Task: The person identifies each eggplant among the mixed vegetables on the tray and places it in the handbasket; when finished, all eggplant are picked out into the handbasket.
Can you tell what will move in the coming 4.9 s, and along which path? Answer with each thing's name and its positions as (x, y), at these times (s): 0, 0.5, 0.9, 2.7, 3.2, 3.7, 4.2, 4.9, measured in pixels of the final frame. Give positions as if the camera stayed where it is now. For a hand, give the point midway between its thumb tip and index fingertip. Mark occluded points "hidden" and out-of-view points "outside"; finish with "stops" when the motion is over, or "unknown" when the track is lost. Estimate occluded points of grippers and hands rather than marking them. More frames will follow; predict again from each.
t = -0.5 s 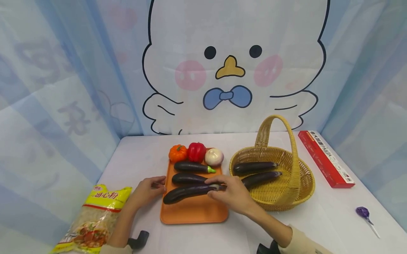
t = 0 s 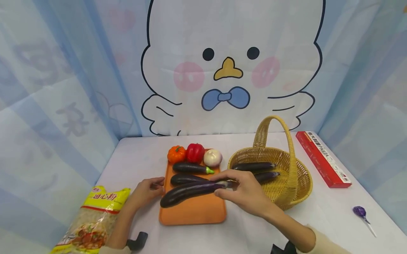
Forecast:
long purple eggplant: (193, 190) (214, 173) (242, 162) (358, 130) (318, 141) (280, 149) (263, 153) (257, 162)
right hand: (214, 185) (240, 172) (268, 160) (388, 134) (339, 143) (298, 147) (280, 150) (272, 155)

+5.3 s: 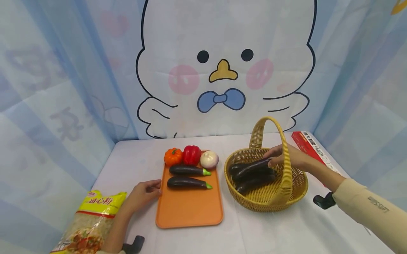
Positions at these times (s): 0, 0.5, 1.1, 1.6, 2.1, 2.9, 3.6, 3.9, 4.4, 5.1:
long purple eggplant: (252, 168) (253, 172) (252, 175) stops
right hand: (266, 161) (266, 165) (266, 168) (266, 172) (266, 173) (280, 150) (306, 154) (261, 178) (204, 185) (198, 181)

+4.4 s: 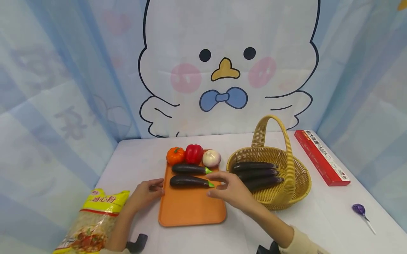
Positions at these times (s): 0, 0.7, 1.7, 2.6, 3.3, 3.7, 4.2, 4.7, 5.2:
plump eggplant with green stem: (189, 181) (189, 181) (188, 183) (185, 181) (219, 169) (251, 150) (305, 128) (341, 127) (313, 137)
right hand: (207, 184) (201, 180) (201, 181) (202, 178) (240, 166) (274, 151) (330, 133) (365, 133) (331, 142)

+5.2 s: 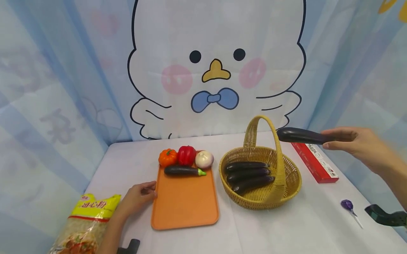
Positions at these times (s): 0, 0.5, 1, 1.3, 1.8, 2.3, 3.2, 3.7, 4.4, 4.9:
plump eggplant with green stem: (302, 136) (265, 142) (250, 147) (246, 150) (245, 152) (245, 154) stops
right hand: (319, 140) (282, 143) (266, 147) (261, 148) (259, 151) (259, 152) stops

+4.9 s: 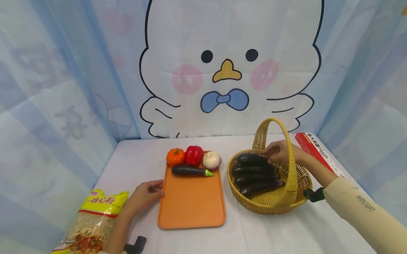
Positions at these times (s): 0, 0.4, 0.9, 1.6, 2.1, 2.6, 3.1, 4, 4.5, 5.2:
right hand: (266, 157) (281, 144) (321, 146) (297, 185) (224, 186) (206, 176) (201, 173) stops

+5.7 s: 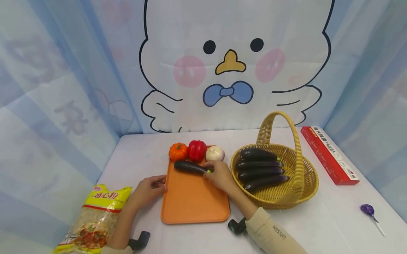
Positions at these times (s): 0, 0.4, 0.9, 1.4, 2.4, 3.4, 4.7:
dark eggplant with bright green stem: (191, 167) (190, 168) (186, 170) (183, 171) (224, 159) (341, 121) (299, 144)
right hand: (205, 170) (202, 170) (200, 170) (202, 171) (252, 161) (373, 132) (317, 145)

